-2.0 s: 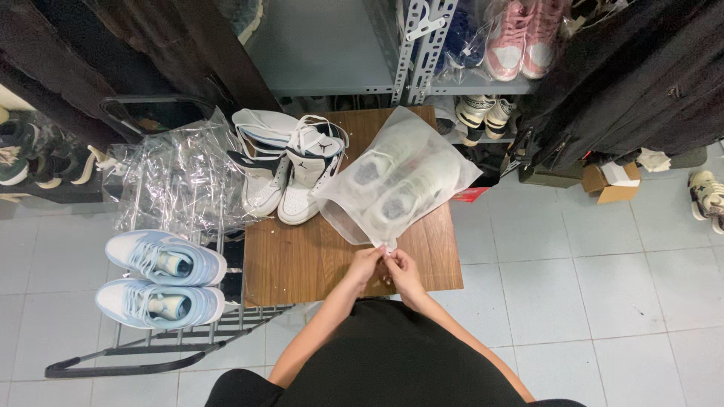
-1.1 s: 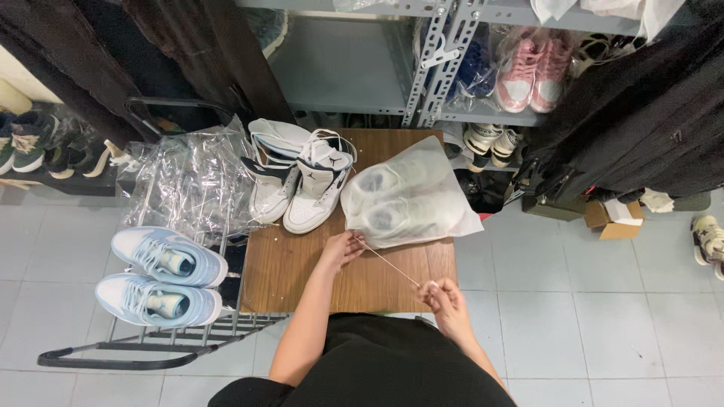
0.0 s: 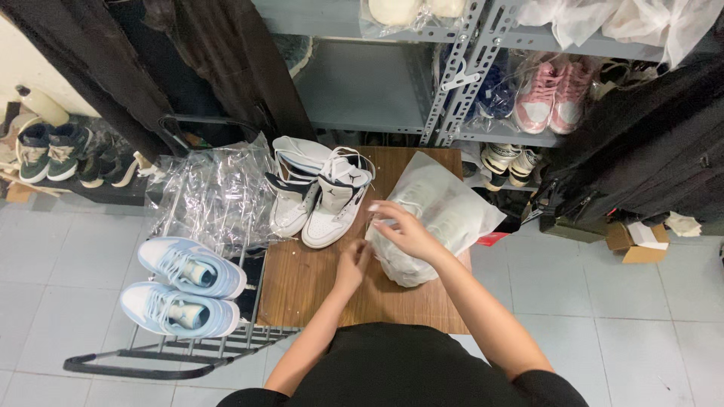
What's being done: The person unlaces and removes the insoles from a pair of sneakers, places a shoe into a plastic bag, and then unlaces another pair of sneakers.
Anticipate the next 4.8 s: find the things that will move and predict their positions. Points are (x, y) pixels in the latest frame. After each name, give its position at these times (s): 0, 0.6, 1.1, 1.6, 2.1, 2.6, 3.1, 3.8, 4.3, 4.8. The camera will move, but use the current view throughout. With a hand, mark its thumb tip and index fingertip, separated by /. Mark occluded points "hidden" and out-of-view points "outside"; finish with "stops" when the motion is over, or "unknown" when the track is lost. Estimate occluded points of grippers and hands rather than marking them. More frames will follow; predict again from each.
translucent drawstring bag with sneakers: (434, 219) (431, 220) (408, 184) (392, 131) (433, 131) (385, 83) stops
white and black sneaker: (292, 203) (292, 203) (292, 203) (292, 203) (292, 203) (292, 203) (292, 203) (299, 182) (301, 190) (393, 209)
white and black sneaker: (336, 203) (336, 203) (336, 203) (336, 203) (336, 203) (336, 203) (336, 203) (340, 200) (336, 208) (354, 228)
white insole with blue underside: (317, 162) (317, 162) (317, 162) (317, 173) (352, 168) (361, 171) (412, 240) (500, 201) (493, 204) (535, 221)
bunch of white shoelaces: (345, 165) (345, 165) (345, 165) (356, 165) (367, 166) (363, 173) (408, 235) (480, 192) (479, 201) (524, 214)
left hand: (368, 247)/(368, 248) (361, 228)/(357, 232) (351, 225)/(354, 228) (349, 150)/(348, 152) (358, 183)/(344, 147) (346, 186)/(342, 169) (396, 252)/(403, 244) (339, 175)/(319, 171) (327, 194)/(321, 186) (373, 211)/(373, 213)
right hand: (379, 227)/(374, 212) (429, 258)/(432, 255) (446, 233)/(431, 235) (427, 141)/(413, 148) (444, 144)/(437, 149) (432, 169)/(427, 171) (427, 241)/(433, 220) (522, 211)/(533, 189) (524, 216)/(524, 195) (575, 244)/(578, 217)

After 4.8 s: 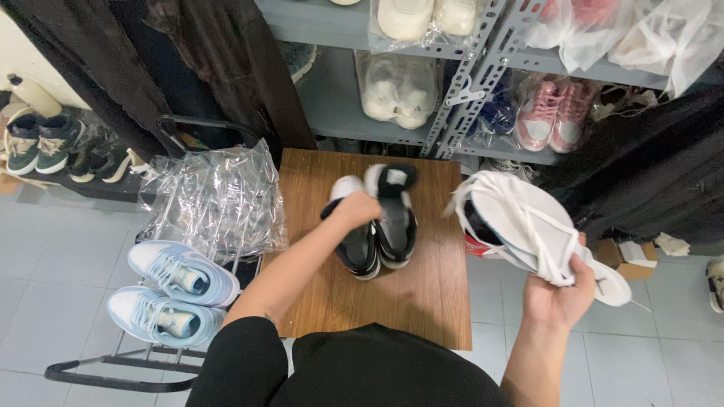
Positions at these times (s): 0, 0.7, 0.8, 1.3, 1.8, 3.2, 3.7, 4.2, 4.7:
white insole with blue underside: (537, 234) (348, 229) (347, 228) (363, 226) (394, 232) (380, 211) (376, 216) (454, 228) (434, 246)
white insole with blue underside: hidden hidden hidden (337, 198) (376, 208) hidden (364, 221) (307, 213) (319, 237)
bunch of white shoelaces: (526, 226) (313, 223) (306, 221) (296, 207) (306, 211) (278, 234) stops
left hand: (372, 215)/(373, 218) (320, 228)/(319, 213) (306, 228)/(305, 215) (276, 197)/(284, 198) (305, 198)/(297, 196) (384, 259)/(381, 220) (363, 245)/(370, 230) (310, 223)/(299, 219) (318, 240)/(298, 228)
right hand: (576, 259)/(580, 231) (377, 255)/(387, 223) (390, 250)/(392, 226) (425, 249)/(424, 234) (461, 244)/(460, 240) (447, 242)/(429, 244) (372, 275)/(387, 231) (448, 240)/(424, 246) (400, 274)/(410, 254)

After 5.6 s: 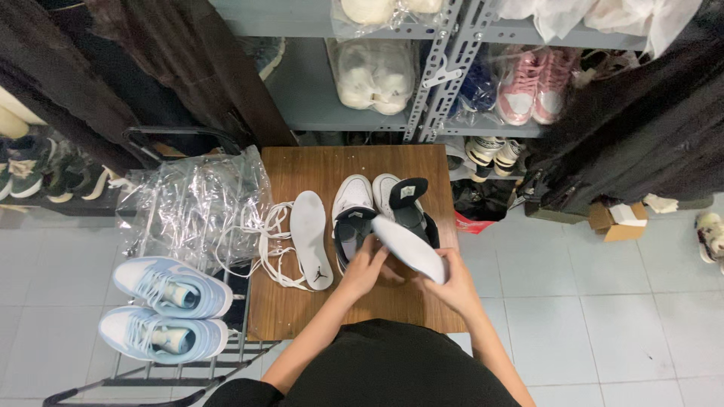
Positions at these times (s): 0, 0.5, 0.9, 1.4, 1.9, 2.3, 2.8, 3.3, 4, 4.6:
white insole with blue underside: (409, 249) (440, 258) (420, 240) (412, 230) (405, 214) (407, 219) (411, 224) stops
white insole with blue underside: (310, 240) (310, 240) (310, 240) (310, 240) (310, 240) (310, 240) (310, 240) (310, 240) (314, 238) (387, 214)
left hand: (386, 245)/(379, 233) (402, 241)/(403, 228) (402, 245)/(398, 229) (402, 245)/(399, 229) (401, 245)/(397, 233) (402, 246)/(399, 232) (403, 247)/(399, 232) (406, 248)/(401, 233) (307, 244)/(302, 249) (343, 241)/(326, 240)
right hand: (421, 280)/(435, 253) (435, 269)/(450, 255) (417, 254)/(436, 239) (408, 242)/(428, 229) (411, 215)/(412, 211) (414, 241)/(414, 232) (418, 254)/(423, 254) (419, 273)/(423, 263) (406, 244)/(411, 226) (394, 242)/(406, 221)

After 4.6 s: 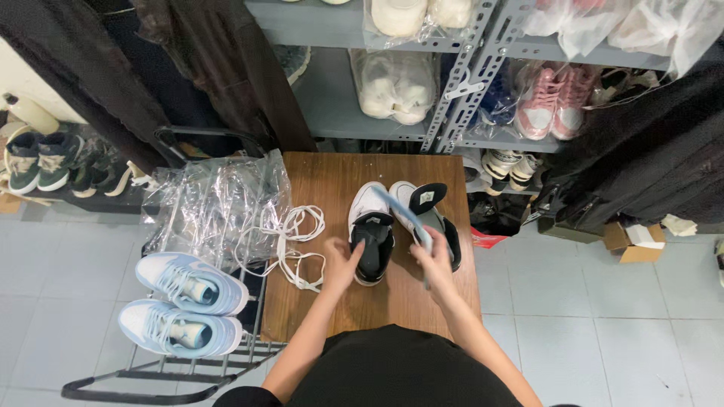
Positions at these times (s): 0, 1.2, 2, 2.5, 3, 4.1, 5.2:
white insole with blue underside: (405, 219) (408, 247) (393, 242) (390, 243) (388, 242) (399, 243) (404, 253)
left hand: (360, 244)/(343, 242) (382, 259)/(374, 241) (382, 265)/(371, 239) (377, 266)/(371, 243) (375, 265)/(369, 243) (396, 253)/(387, 229) (388, 255)/(389, 226)
right hand: (412, 246)/(424, 227) (421, 274)/(436, 253) (395, 263)/(405, 242) (396, 261)/(398, 247) (392, 255)/(394, 243) (405, 284)/(407, 272) (421, 232)/(437, 211)

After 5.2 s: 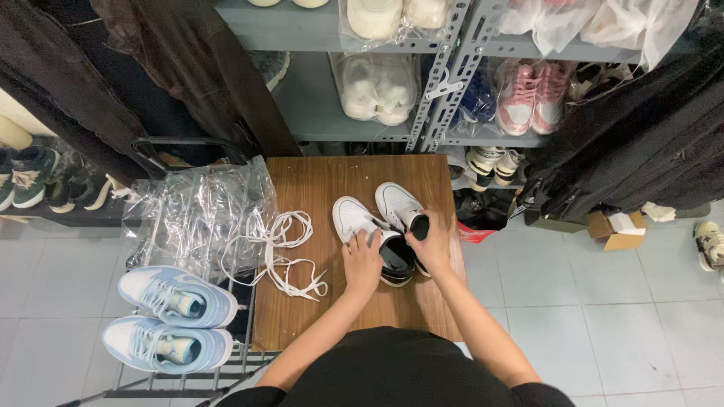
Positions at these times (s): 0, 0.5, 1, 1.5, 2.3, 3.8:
white and black sneaker: (405, 220) (407, 223) (411, 225) (413, 219) (373, 258) (368, 253)
white and black sneaker: (371, 237) (374, 240) (371, 245) (373, 250) (410, 237) (405, 228)
white insole with blue underside: (394, 256) (394, 256) (377, 260) (387, 261) hidden hidden
left hand: (377, 258)/(376, 229) (373, 256)/(381, 232) (362, 256)/(351, 265) (366, 268)/(366, 275) (363, 270)/(346, 248) (358, 243)/(344, 230)
right hand: (409, 233)/(423, 213) (422, 247)/(426, 225) (414, 257)/(427, 253) (402, 255)/(408, 243) (402, 183)/(392, 178) (395, 269)/(429, 238)

